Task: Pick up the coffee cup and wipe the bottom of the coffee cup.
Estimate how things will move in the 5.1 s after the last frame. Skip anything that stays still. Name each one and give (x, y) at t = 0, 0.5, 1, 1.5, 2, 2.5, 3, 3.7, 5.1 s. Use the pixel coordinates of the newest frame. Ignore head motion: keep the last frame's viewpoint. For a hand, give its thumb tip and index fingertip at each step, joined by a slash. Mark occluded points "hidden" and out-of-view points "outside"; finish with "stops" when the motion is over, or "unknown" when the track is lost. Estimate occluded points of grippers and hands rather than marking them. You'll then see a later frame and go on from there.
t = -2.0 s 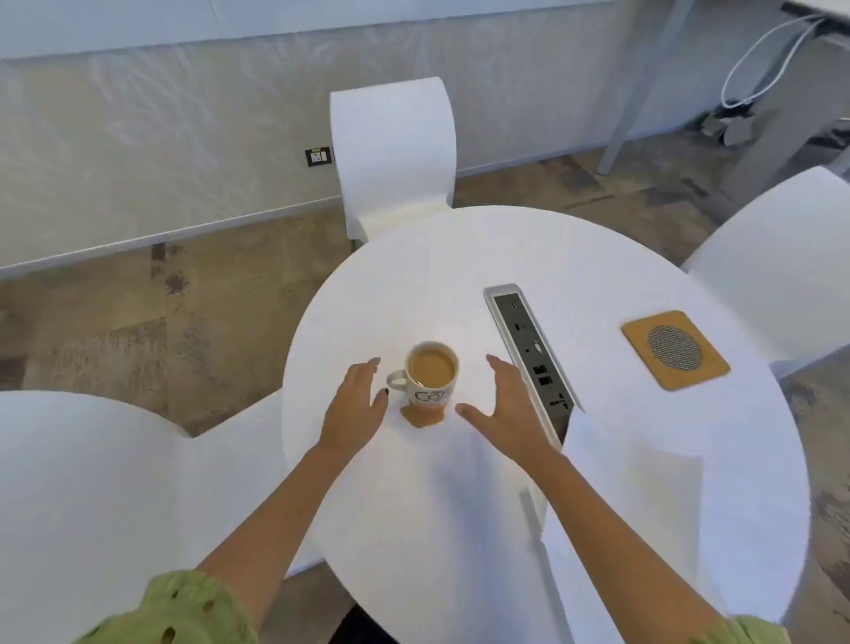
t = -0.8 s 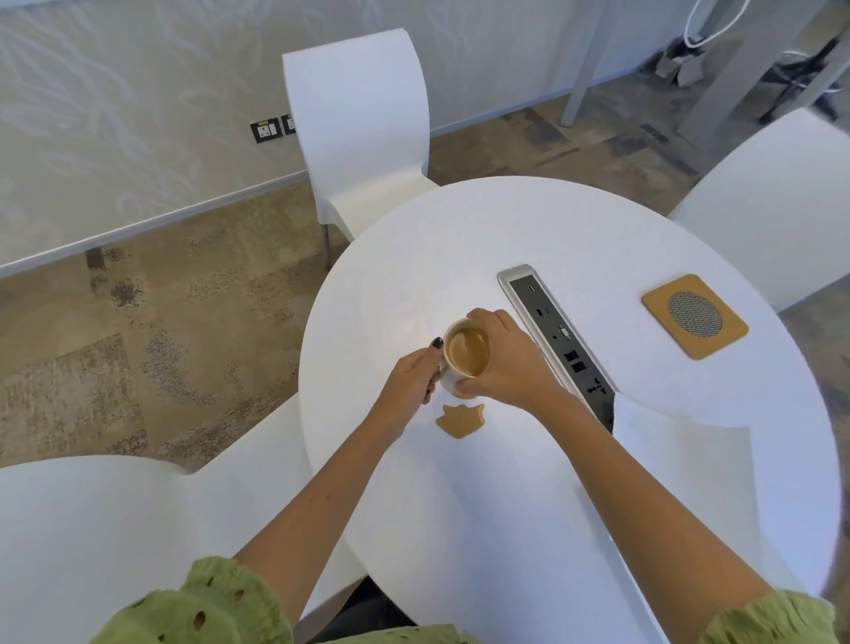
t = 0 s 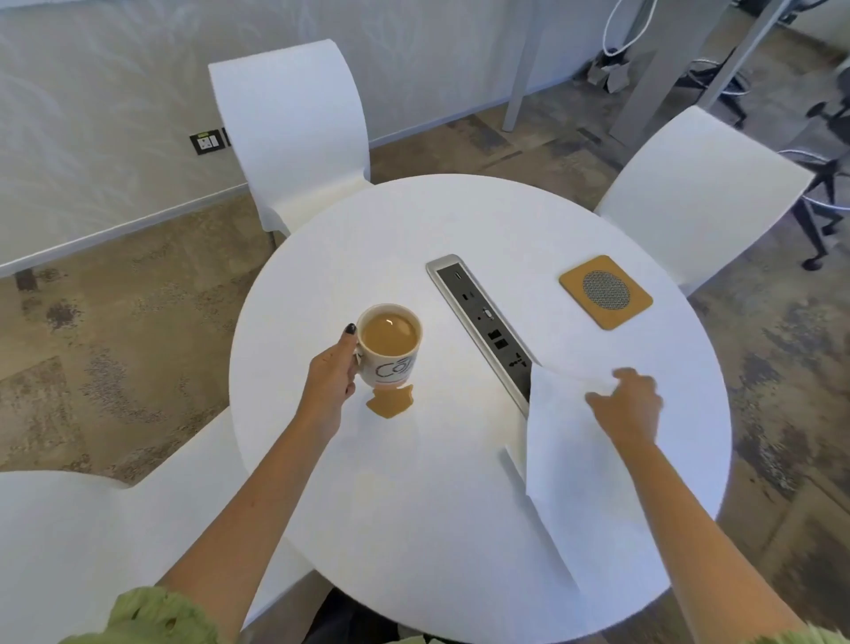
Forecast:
white coffee mug with lettering: (388, 347) (401, 356) (404, 363) (391, 360) (382, 347) (381, 311) (391, 291) (402, 294) (386, 286)
white paper towel: (584, 445) (573, 440) (523, 424) (522, 437) (548, 413) (505, 384) (409, 356) (403, 359) (449, 336)
left hand: (350, 331)/(341, 364) (360, 338)/(354, 373) (361, 349)/(357, 385) (348, 349)/(348, 381) (338, 332)/(339, 367) (332, 292)/(331, 334) (338, 266)/(330, 310) (352, 268)/(340, 310) (330, 259)/(324, 300)
right hand: (589, 400)/(616, 379) (640, 450)/(635, 454) (535, 428)/(538, 433) (536, 437)/(564, 422) (570, 400)/(563, 389) (513, 371)/(509, 358) (434, 347)/(417, 315) (451, 294)/(390, 289) (484, 311)/(460, 314)

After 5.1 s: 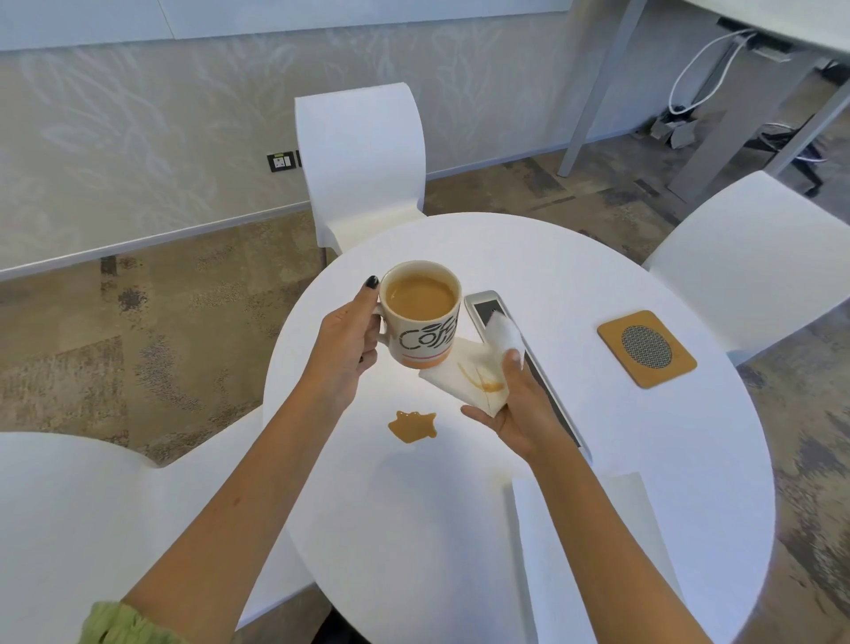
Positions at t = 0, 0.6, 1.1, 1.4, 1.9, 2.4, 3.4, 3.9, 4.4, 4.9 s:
white coffee mug with lettering: (420, 313) (422, 310) (415, 301) (422, 292) (442, 295) (443, 309) (469, 307) (469, 309) (447, 297) (450, 299)
white paper towel: (475, 369) (464, 356) (430, 364) (435, 360) (420, 369) (436, 380) (443, 368) (429, 378) (468, 376) (479, 354)
left hand: (373, 283)/(362, 319) (374, 276)/(362, 314) (370, 260)/(370, 296) (377, 254)/(367, 290) (398, 265)/(384, 305) (400, 278)/(383, 315) (425, 270)/(405, 305) (425, 269)/(406, 306) (405, 267)/(395, 298) (404, 264)/(397, 297)
right hand: (512, 350)/(488, 349) (466, 360)/(488, 318) (435, 334)/(427, 313) (440, 365)/(436, 326) (424, 383)/(418, 351) (448, 387)/(432, 361) (470, 328)/(441, 315) (435, 368)/(436, 356) (475, 370)/(464, 344) (478, 319)/(471, 309)

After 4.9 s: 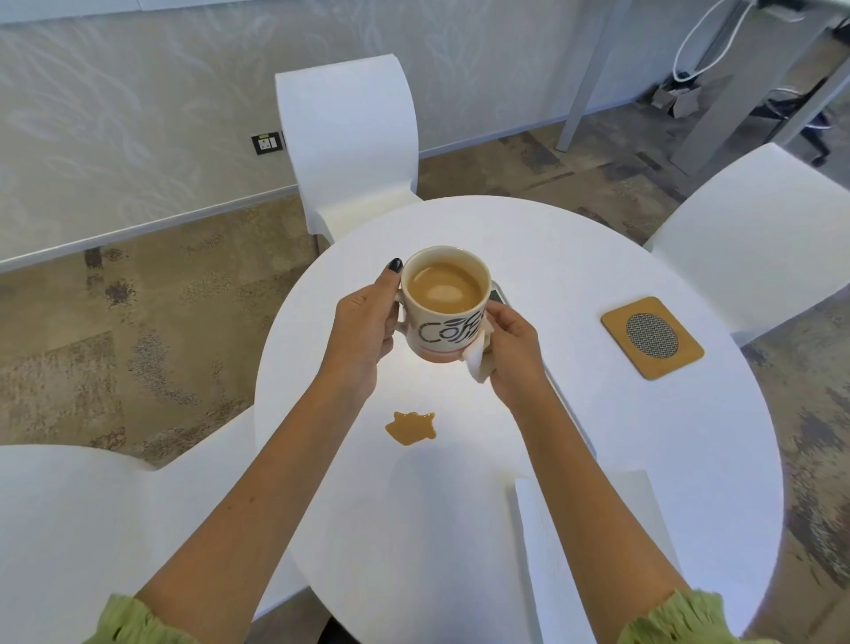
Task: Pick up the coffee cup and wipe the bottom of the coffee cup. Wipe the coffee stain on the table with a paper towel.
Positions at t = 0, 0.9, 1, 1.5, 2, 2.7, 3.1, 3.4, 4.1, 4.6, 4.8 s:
white coffee mug with lettering: (445, 303) (448, 293) (453, 292) (464, 298) (464, 305) (440, 299) (432, 305) stops
white paper towel: (478, 356) (464, 361) (465, 360) (436, 360) (469, 393) (494, 311) (471, 303) (469, 306) (486, 338) (460, 388) (423, 414)
left hand: (393, 266)/(387, 303) (399, 256)/(384, 295) (402, 255)/(386, 296) (415, 261)/(396, 297) (415, 265)/(400, 305) (404, 284)/(399, 302) (404, 298)/(406, 310) (406, 303)/(409, 316) (388, 305)/(394, 315) (330, 402)/(328, 390) (313, 439)/(311, 427)
right hand: (476, 319)/(469, 308) (462, 345)/(468, 316) (462, 341)/(465, 312) (435, 335)/(430, 301) (465, 371)/(445, 352) (490, 306)/(489, 302) (462, 311)/(464, 304) (461, 316)/(462, 312) (489, 334)/(501, 348) (472, 421)/(462, 376) (431, 438)/(417, 395)

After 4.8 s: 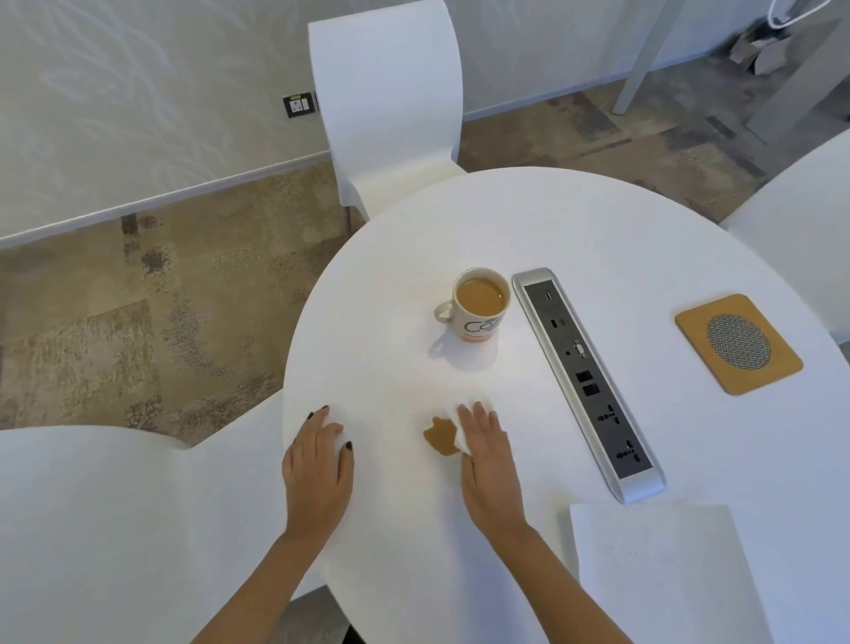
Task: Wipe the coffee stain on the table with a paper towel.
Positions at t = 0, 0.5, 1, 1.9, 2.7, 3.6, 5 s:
white paper towel: (466, 428) (418, 434) (438, 439) (465, 431) (452, 432) (433, 419) (448, 394)
right hand: (474, 455)/(460, 405) (414, 451)/(422, 416) (449, 459)/(440, 422) (465, 434)/(454, 423) (462, 431)/(453, 420) (445, 454)/(426, 413) (452, 406)/(450, 385)

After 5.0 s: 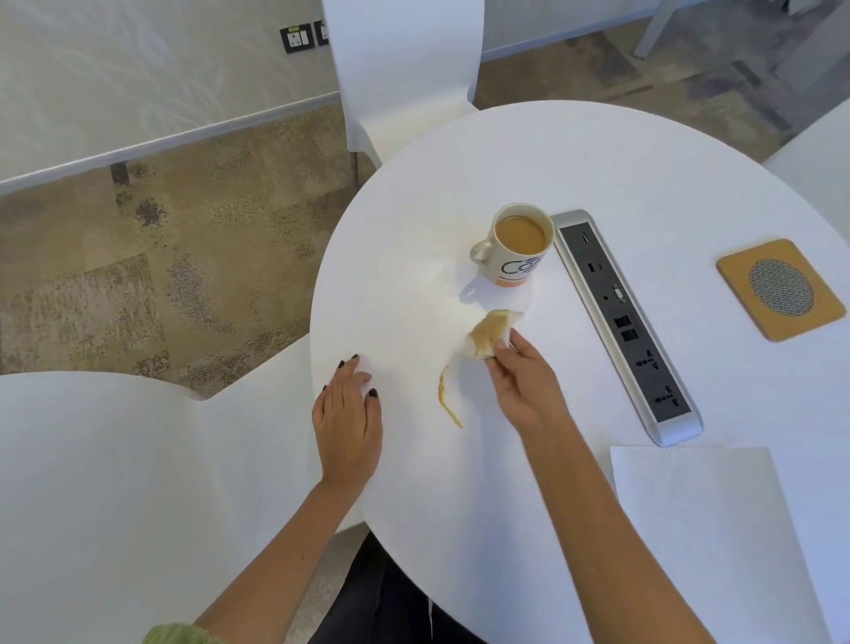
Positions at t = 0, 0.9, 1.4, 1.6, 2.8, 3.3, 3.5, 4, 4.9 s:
white paper towel: (490, 333) (527, 371) (448, 419) (449, 441) (438, 455) (409, 418) (405, 402) (393, 384) (388, 386)
white paper towel: (717, 542) (717, 542) (717, 542) (717, 542) (597, 531) (626, 394) (564, 401) (533, 379) (550, 374)
left hand: (367, 396)/(368, 374) (519, 397)/(528, 387) (443, 441)/(446, 441) (442, 464)/(444, 460) (430, 484)/(427, 462) (401, 438)/(401, 424) (395, 423)/(394, 407) (382, 406)/(388, 389) (379, 408)/(384, 389)
right hand: (495, 344)/(491, 325) (527, 417)/(529, 399) (742, 517)/(771, 496) (776, 551)/(818, 545) (643, 537)/(650, 516) (651, 458)/(635, 403) (585, 442)/(565, 404) (479, 376)/(480, 339) (499, 371)/(491, 337)

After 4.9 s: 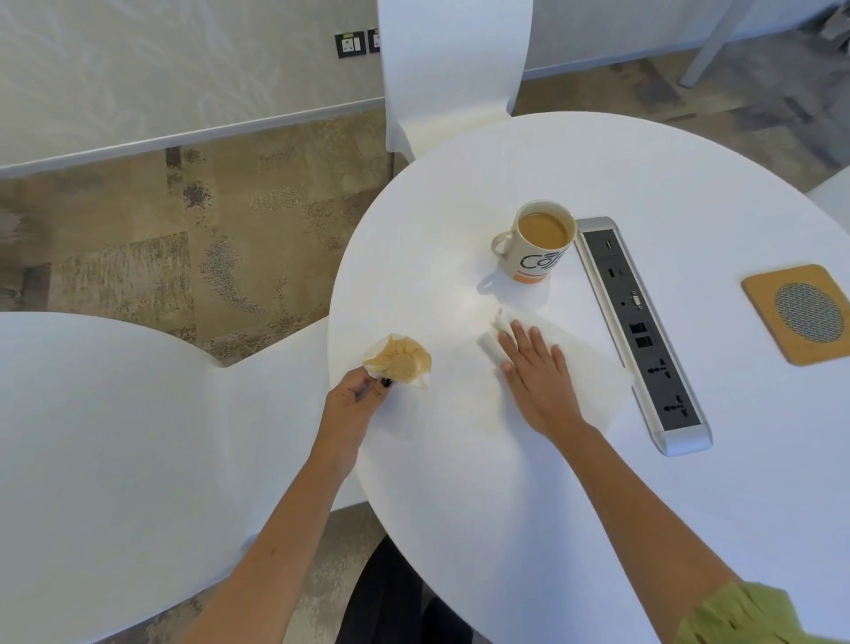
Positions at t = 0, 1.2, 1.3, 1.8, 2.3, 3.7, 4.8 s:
white paper towel: (558, 372) (506, 386) (498, 417) (526, 436) (548, 410) (549, 353) (589, 350)
right hand: (507, 359)/(503, 329) (447, 394)/(431, 367) (437, 428)/(421, 397) (593, 407)/(554, 393) (563, 443)/(563, 395) (558, 383)/(557, 353) (587, 376)/(595, 347)

